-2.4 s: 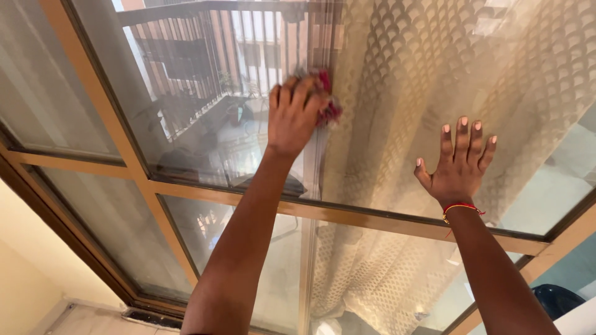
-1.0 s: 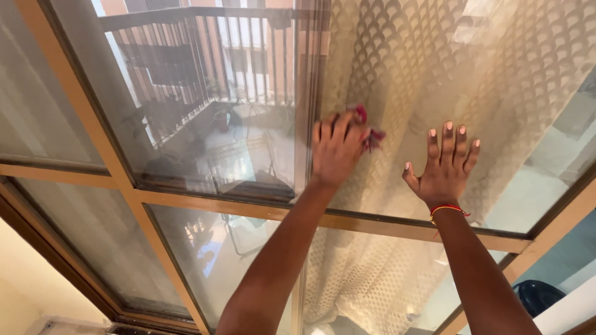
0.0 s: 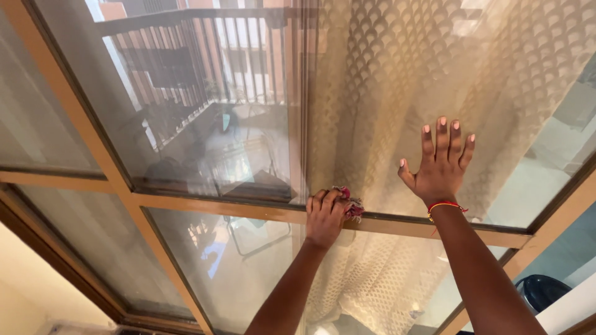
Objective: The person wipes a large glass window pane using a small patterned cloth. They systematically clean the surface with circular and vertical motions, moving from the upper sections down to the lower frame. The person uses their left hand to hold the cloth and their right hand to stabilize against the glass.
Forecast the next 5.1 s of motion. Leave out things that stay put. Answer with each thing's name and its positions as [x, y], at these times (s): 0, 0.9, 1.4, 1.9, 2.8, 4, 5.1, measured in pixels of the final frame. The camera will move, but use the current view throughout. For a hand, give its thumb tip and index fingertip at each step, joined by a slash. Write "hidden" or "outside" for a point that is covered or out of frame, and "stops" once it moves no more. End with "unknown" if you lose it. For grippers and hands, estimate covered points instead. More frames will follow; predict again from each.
small pink and white patterned cloth: [346, 204] [329, 121] [343, 180] [351, 204] [313, 60] [311, 173] [309, 178]
left hand: [345, 207]/[346, 201] [330, 127]/[327, 114] [346, 183]/[343, 175] [351, 206]/[350, 200] [314, 65]/[306, 52] [313, 175]/[307, 167] [312, 181]/[309, 174]

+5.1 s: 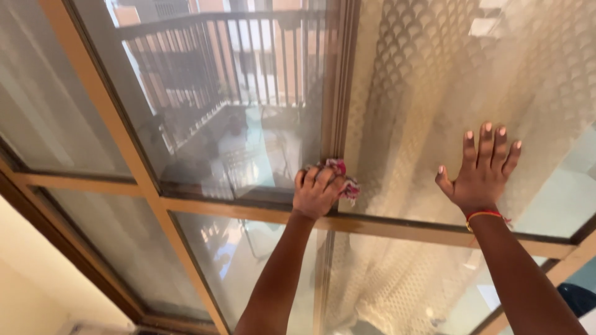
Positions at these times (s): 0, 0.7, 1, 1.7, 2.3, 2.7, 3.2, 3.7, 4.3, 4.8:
small pink and white patterned cloth: [341, 180] [339, 191] [331, 156] [288, 104] [246, 79] [242, 82] [241, 80] [241, 81] [254, 78] [309, 184]
left hand: [344, 182]/[341, 176] [332, 189]/[345, 184] [315, 159]/[334, 154] [284, 110]/[285, 95] [246, 82]/[237, 68] [240, 83]/[231, 70] [241, 82]/[232, 69] [242, 83]/[232, 70] [257, 86]/[243, 73] [306, 189]/[310, 180]
right hand: [442, 164]/[470, 128] [448, 167]/[474, 131] [448, 171]/[476, 135] [451, 174]/[480, 138] [458, 173]/[488, 137] [453, 167]/[484, 131] [353, 140]/[358, 102] [325, 122]/[326, 83] [325, 116]/[325, 79] [329, 113]/[331, 79]

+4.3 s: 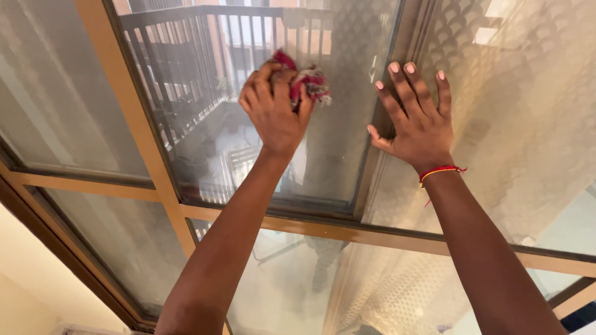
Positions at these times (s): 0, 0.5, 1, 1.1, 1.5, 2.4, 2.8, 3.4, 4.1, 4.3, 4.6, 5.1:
small pink and white patterned cloth: [302, 80] [347, 195] [343, 123] [337, 61] [360, 122] [343, 217] [308, 183] [348, 123] [351, 136] [351, 136] [352, 144] [357, 177]
left hand: [304, 88]/[291, 74] [344, 200]/[350, 191] [340, 129]/[345, 118] [339, 73]/[336, 55] [357, 125]/[356, 110] [339, 224]/[343, 216] [303, 186]/[306, 180] [346, 126]/[343, 116] [349, 141]/[350, 130] [350, 140]/[350, 130] [350, 151]/[350, 140] [355, 181]/[357, 171]
right hand: [373, 124]/[380, 85] [378, 121]/[388, 85] [380, 120]/[388, 86] [380, 121]/[388, 87] [382, 120]/[389, 88] [384, 122]/[389, 88] [387, 120]/[391, 88] [387, 122]/[392, 92] [389, 121]/[393, 92] [389, 121]/[394, 91] [391, 120]/[396, 89] [393, 121]/[399, 86]

